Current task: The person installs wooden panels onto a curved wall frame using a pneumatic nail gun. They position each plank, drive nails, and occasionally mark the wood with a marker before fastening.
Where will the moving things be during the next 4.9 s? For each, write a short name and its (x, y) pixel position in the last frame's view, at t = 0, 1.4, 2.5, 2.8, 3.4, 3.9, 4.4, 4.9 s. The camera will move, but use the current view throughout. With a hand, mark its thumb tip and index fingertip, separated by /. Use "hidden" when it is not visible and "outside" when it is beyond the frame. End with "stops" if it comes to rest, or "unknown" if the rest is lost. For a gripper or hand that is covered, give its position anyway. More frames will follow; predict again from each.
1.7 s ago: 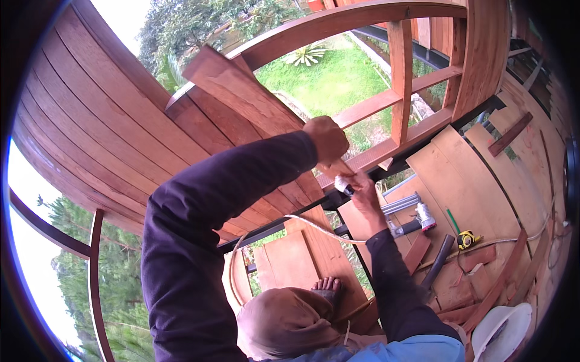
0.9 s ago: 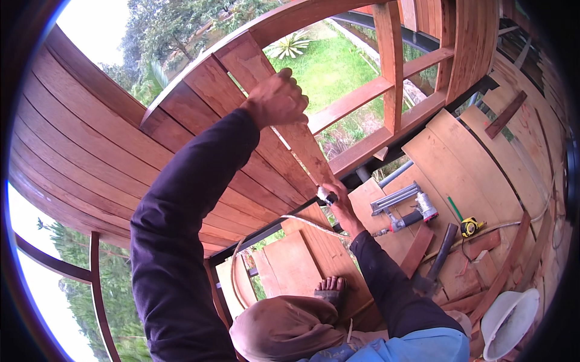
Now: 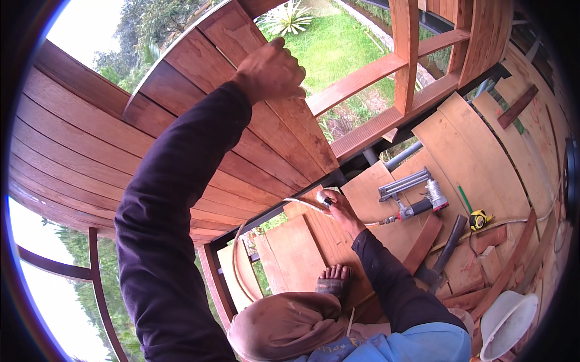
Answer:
wide reddish wooden plank: (285, 107) (287, 106) (299, 113) (301, 117) (296, 112) (294, 113) (299, 117) (290, 111)
right hand: (325, 200)/(319, 193) (321, 211)/(314, 208) (382, 200)/(381, 196) (412, 217)/(414, 214) (411, 213)/(417, 211) (404, 204)/(382, 202) (414, 196)/(412, 207) (423, 185)/(420, 188)

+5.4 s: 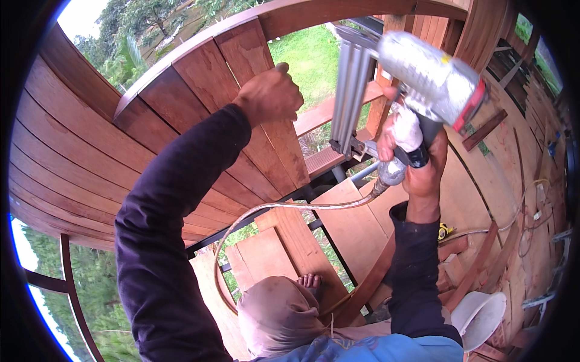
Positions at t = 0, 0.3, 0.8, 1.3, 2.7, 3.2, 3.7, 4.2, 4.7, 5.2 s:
silver pneumatic nail gun: (403, 91) (332, 38) (306, 35) (304, 42) (351, 71) (349, 70) (334, 73) (327, 66) (328, 68) (323, 72)
left hand: (287, 113)/(281, 103) (295, 101)/(304, 90) (300, 104)/(312, 87) (303, 99)/(312, 86) (295, 106)/(288, 93) (296, 108)/(287, 95) (296, 110)/(289, 94) (298, 109)/(288, 95) (300, 106)/(290, 95) (293, 104)/(285, 95)
right hand: (402, 130)/(387, 96) (334, 69)/(320, 77) (304, 68)/(294, 60) (310, 79)/(292, 64) (335, 113)/(326, 84) (336, 105)/(324, 84) (330, 112)/(327, 86) (324, 110)/(320, 93) (323, 113)/(319, 95) (321, 114)/(315, 100)

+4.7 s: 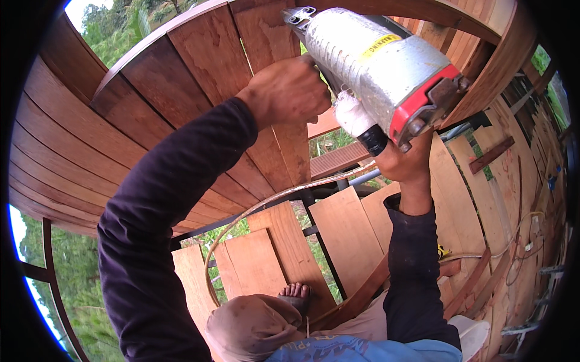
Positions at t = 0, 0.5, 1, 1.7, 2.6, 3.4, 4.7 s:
wide reddish wooden plank: (288, 127) (288, 128) (288, 128) (292, 124) (296, 158) (299, 162) (299, 163)
silver pneumatic nail gun: (376, 72) (370, 76) (369, 74) (413, 186) (320, 225) (317, 222) (314, 218)
left hand: (321, 107)/(311, 93) (312, 103)/(304, 91) (314, 106)/(309, 93) (305, 138)/(301, 130) (300, 147)/(304, 132) (298, 150)/(301, 133) (299, 147)/(300, 134)
right hand: (359, 127)/(357, 103) (356, 128)/(353, 109) (357, 129)/(349, 110) (400, 204)/(400, 176) (326, 226)/(316, 221) (322, 224)/(313, 221) (320, 219)/(311, 215)

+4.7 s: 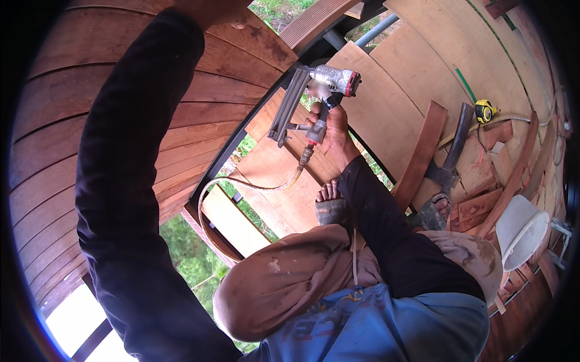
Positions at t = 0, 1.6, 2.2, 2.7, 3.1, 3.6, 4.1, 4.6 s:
wide reddish wooden plank: (249, 34) (218, 12) outside outside outside outside outside outside
left hand: (239, 17)/(229, 3) (250, 15)/outside (250, 8)/(243, 1) (245, 13)/(241, 2) (249, 13)/outside (254, 6)/outside (260, 2)/outside (266, 1)/outside

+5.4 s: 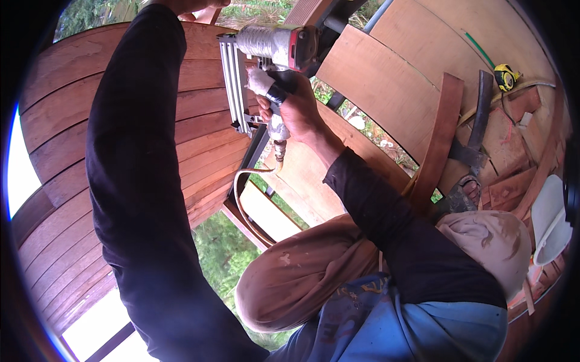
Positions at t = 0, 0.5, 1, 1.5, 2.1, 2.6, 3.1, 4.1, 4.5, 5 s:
wide reddish wooden plank: (186, 41) (189, 43) (191, 43) (194, 43) (180, 46) (162, 46) (156, 42) (165, 41) stops
silver pneumatic nail gun: (265, 63) (262, 62) (261, 64) (258, 66) (290, 68) (357, 79) (377, 46) (34, 107) (41, 96) (364, 10)
left hand: (230, 5)/outside (224, 6)/outside (224, 6)/outside (225, 6)/outside (205, 12)/(192, 4) (193, 28)/(186, 25) (213, 24)/(211, 26) (307, 76)/(305, 74) (310, 75)/(305, 73) (318, 99)/(309, 93)
right hand: (257, 80)/(251, 82) (252, 76)/(251, 89) (248, 83)/(242, 79) (242, 92)/(239, 78) (281, 80)/(274, 82) (366, 82)/(360, 91) (385, 45)/(366, 38) (53, 141)/(53, 110) (62, 128)/(65, 104) (372, 9)/(366, 20)

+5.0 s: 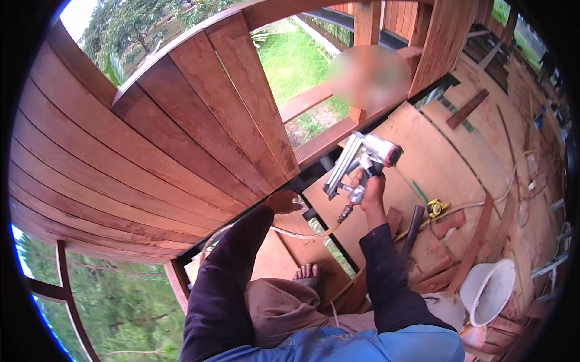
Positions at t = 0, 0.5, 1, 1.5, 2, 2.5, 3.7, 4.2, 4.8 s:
silver pneumatic nail gun: (365, 161) (374, 203) stops
narrow reddish-brown wooden plank: (364, 276) (364, 276) (364, 276) (364, 276) (364, 276) (364, 276) (412, 212) (417, 179) (412, 173)
left hand: (303, 209)/(297, 203) (308, 225)/(304, 219) (311, 224)/(312, 217) (312, 224)/(310, 217) (295, 224)/(294, 220) (332, 231)/(328, 226) (340, 249)/(337, 243) (378, 241)/(377, 231) (393, 210)/(390, 211)
right hand: (369, 162)/(363, 167) (382, 200)/(374, 201) (372, 219)/(370, 223) (403, 168)/(404, 170) (468, 246)/(480, 247) (411, 253)/(407, 246) (423, 205)/(415, 209) (424, 194)/(417, 196) (433, 145)/(425, 135)

